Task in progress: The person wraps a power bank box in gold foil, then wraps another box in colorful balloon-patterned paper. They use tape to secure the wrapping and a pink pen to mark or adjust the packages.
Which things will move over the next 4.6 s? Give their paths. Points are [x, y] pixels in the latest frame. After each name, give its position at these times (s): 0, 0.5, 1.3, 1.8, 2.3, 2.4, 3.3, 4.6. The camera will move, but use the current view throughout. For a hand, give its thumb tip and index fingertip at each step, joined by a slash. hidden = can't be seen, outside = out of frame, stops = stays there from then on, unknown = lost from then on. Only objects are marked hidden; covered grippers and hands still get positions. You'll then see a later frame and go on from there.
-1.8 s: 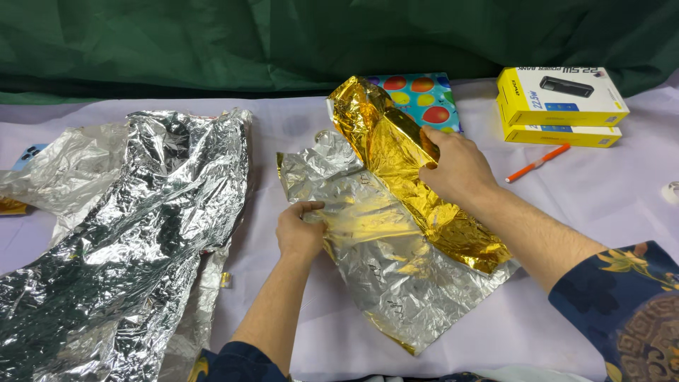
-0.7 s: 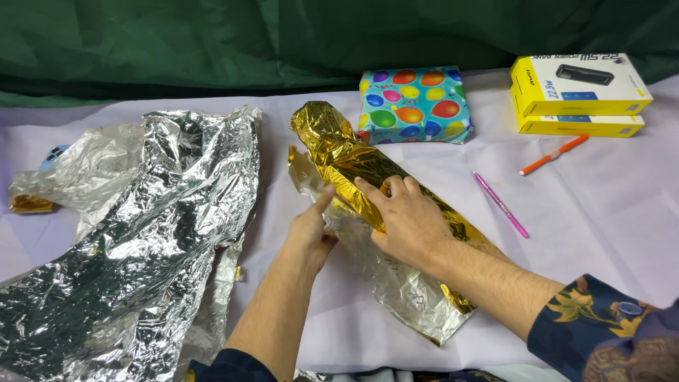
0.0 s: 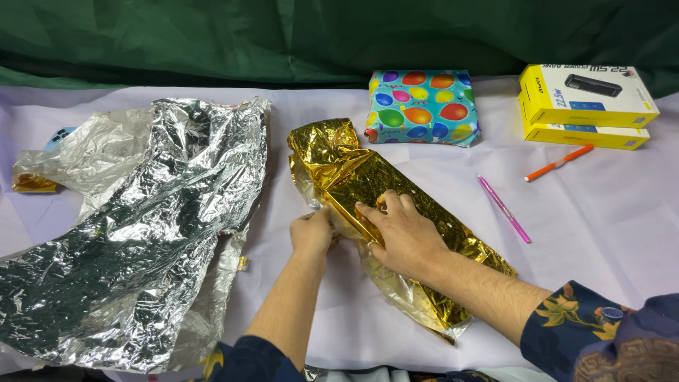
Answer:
gold foil-wrapped package: [384, 212] [384, 212] [388, 195] [380, 199] [372, 197] [371, 197] [378, 192] [398, 199]
left hand: [329, 208]/[334, 218] [320, 195]/[316, 200] [282, 160]/[269, 181] [266, 156]/[255, 168] [288, 133]/[278, 138] [285, 132]/[275, 139] [390, 184]/[374, 156] [378, 191]/[384, 163]
right hand: [376, 250]/[359, 202] [377, 254]/[357, 204] [409, 223]/[373, 202] [405, 226]/[370, 205] [409, 224]/[370, 201] [405, 223]/[370, 199] [404, 223]/[395, 199] [392, 166]/[386, 144]

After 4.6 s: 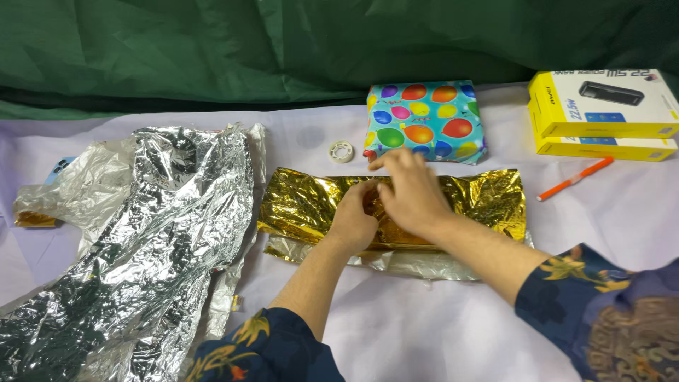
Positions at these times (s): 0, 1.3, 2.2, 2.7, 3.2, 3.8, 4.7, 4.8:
small roll of clear tape: [341, 152] [338, 147] [367, 192] [385, 202] [383, 204] [393, 215] [418, 209] [420, 209]
left hand: [373, 215]/[377, 185] [338, 160]/[335, 158] [372, 202]/[362, 202] [384, 199]/[393, 206] [382, 196]/[390, 202] [410, 193]/[400, 187] [433, 204]/[409, 175] [436, 203]/[412, 176]
right hand: [384, 190]/[377, 168] [365, 183]/[375, 150] [373, 176]/[377, 174] [396, 174]/[401, 176] [395, 175]/[399, 175] [406, 169]/[412, 168] [507, 250]/[531, 212] [499, 250]/[519, 214]

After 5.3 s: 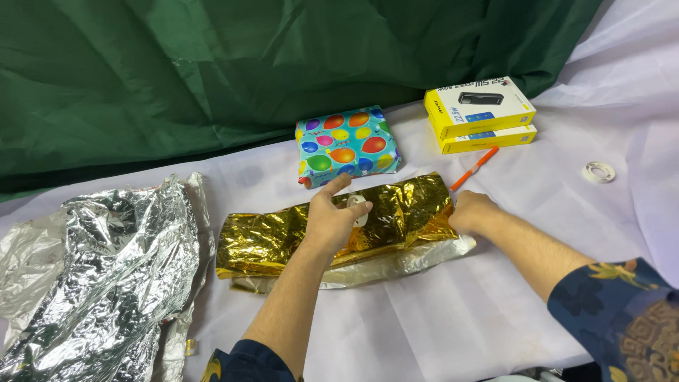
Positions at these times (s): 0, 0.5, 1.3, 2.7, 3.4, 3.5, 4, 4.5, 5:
small roll of clear tape: [358, 210] [348, 212] [331, 212] [346, 215] [324, 188] [325, 181] [332, 157] [331, 147] [331, 141]
pink pen: hidden hidden [355, 185] [352, 154] [351, 138] [347, 134] [343, 125] [346, 121] [344, 117]
left hand: [368, 206]/[345, 176] [357, 210]/[336, 177] [345, 211]/[323, 172] [353, 211]/[320, 168] [319, 167]/[313, 170] [321, 159]/[314, 165] [320, 137]/[317, 150] [320, 146]/[313, 140] [334, 148]/[320, 134]
right hand: [456, 220]/[462, 214] [460, 199]/[465, 226] [368, 187]/[363, 179] [342, 180]/[346, 180] [335, 162]/[340, 159] [331, 160]/[340, 147] [334, 148]/[347, 124] [337, 139]/[355, 119] [330, 139]/[346, 105]

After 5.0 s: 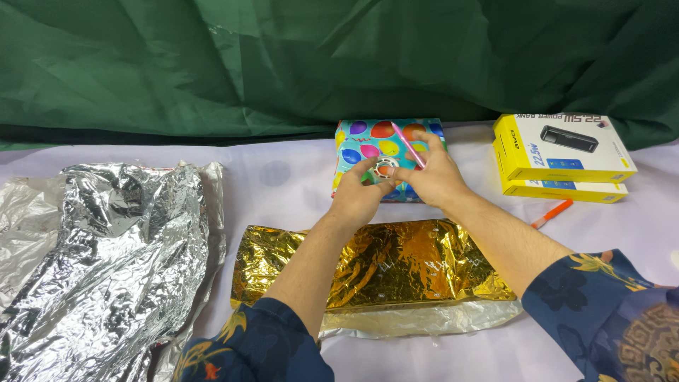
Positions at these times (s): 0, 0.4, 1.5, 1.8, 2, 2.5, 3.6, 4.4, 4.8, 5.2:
gold foil-wrapped package: [378, 271] [378, 271] [374, 268] [374, 265] [374, 265] [376, 261] [378, 260] [374, 259] [361, 260] [337, 258]
small roll of clear tape: [385, 168] [392, 190] stops
pink pen: [412, 151] [412, 160] [423, 306] [426, 304] [425, 294] [427, 270] [405, 258] [451, 215] [430, 246] [392, 257]
left hand: [392, 185]/[377, 161] [362, 216]/[364, 197] [364, 348]/[364, 335] [371, 320]/[361, 311] [370, 316]/[361, 310] [362, 305]/[367, 296] [406, 314]/[374, 307] [398, 326]/[389, 302] [347, 306]/[360, 287] [316, 299]/[316, 307]
right hand: [388, 172]/[415, 133] [405, 180]/[416, 157] [401, 350]/[413, 268] [412, 336]/[417, 263] [416, 318]/[420, 255] [393, 295]/[399, 283] [393, 295]/[398, 285] [428, 235]/[441, 219] [407, 270]/[425, 253] [371, 282]/[398, 268]

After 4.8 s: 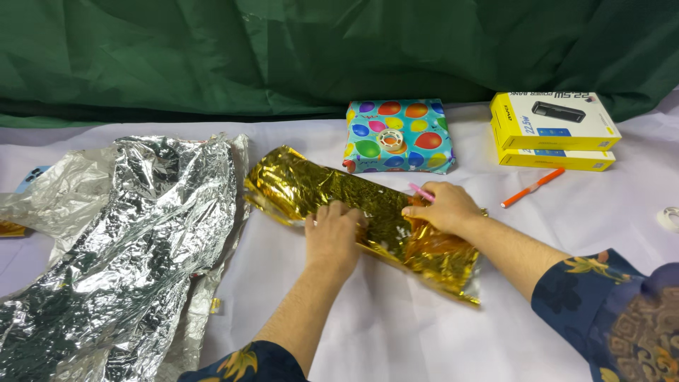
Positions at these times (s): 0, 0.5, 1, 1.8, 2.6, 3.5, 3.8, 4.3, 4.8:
gold foil-wrapped package: [366, 218] [344, 215] [333, 212] [329, 201] [330, 198] [329, 197] [328, 195] [325, 197] [321, 201]
pink pen: [424, 194] [390, 201] [381, 212] [377, 211] [387, 241] [351, 260] [354, 253] [355, 243] [373, 225]
left hand: [350, 239]/[362, 224] [324, 238]/[324, 246] [316, 231]/[297, 242] [320, 247]/[298, 254] [344, 270]/[347, 252] [318, 283]/[301, 289] [338, 267]/[320, 274] [341, 282]/[337, 261] [330, 280]/[333, 262]
right hand: [404, 213]/[421, 202] [372, 221]/[396, 212] [361, 225]/[376, 228] [355, 228]/[375, 228] [362, 258]/[384, 258] [346, 275]/[343, 266] [349, 258]/[351, 255] [345, 247]/[351, 248] [357, 232]/[362, 236]

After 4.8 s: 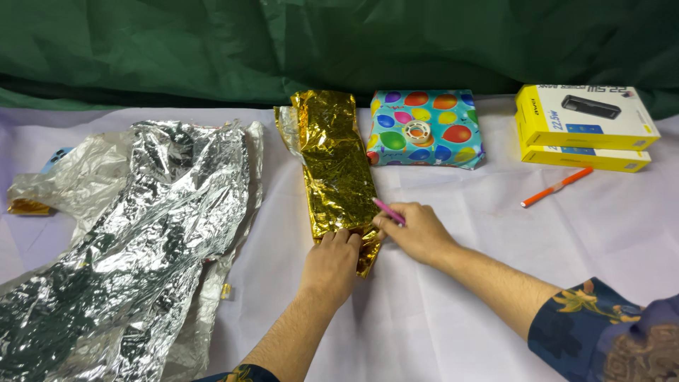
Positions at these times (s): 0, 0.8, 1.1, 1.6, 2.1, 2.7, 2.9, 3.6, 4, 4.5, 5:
small roll of clear tape: [417, 133] [419, 121] [390, 124] [370, 141] [375, 151] [374, 168] [373, 170] [375, 164] [375, 150] [378, 144] [381, 151]
pink pen: [393, 213] [431, 123] [421, 123] [404, 153] [406, 162] [406, 180] [406, 179] [412, 172] [414, 158] [421, 133] [421, 137]
left hand: [346, 266]/[349, 249] [364, 192]/[373, 191] [369, 137]/[368, 131] [358, 129]/[373, 143] [366, 134]/[375, 142] [365, 150]/[370, 167] [359, 150]/[368, 166] [360, 147]/[375, 161] [362, 138]/[372, 148] [375, 140]/[364, 141] [378, 144]/[363, 153]
right hand: [376, 219]/[380, 224] [414, 138]/[421, 125] [395, 128]/[397, 125] [374, 138]/[376, 149] [379, 138]/[382, 158] [386, 159]/[384, 173] [385, 163]/[379, 177] [387, 159]/[376, 171] [387, 143]/[385, 148] [387, 140]/[392, 141] [392, 143]/[393, 148]

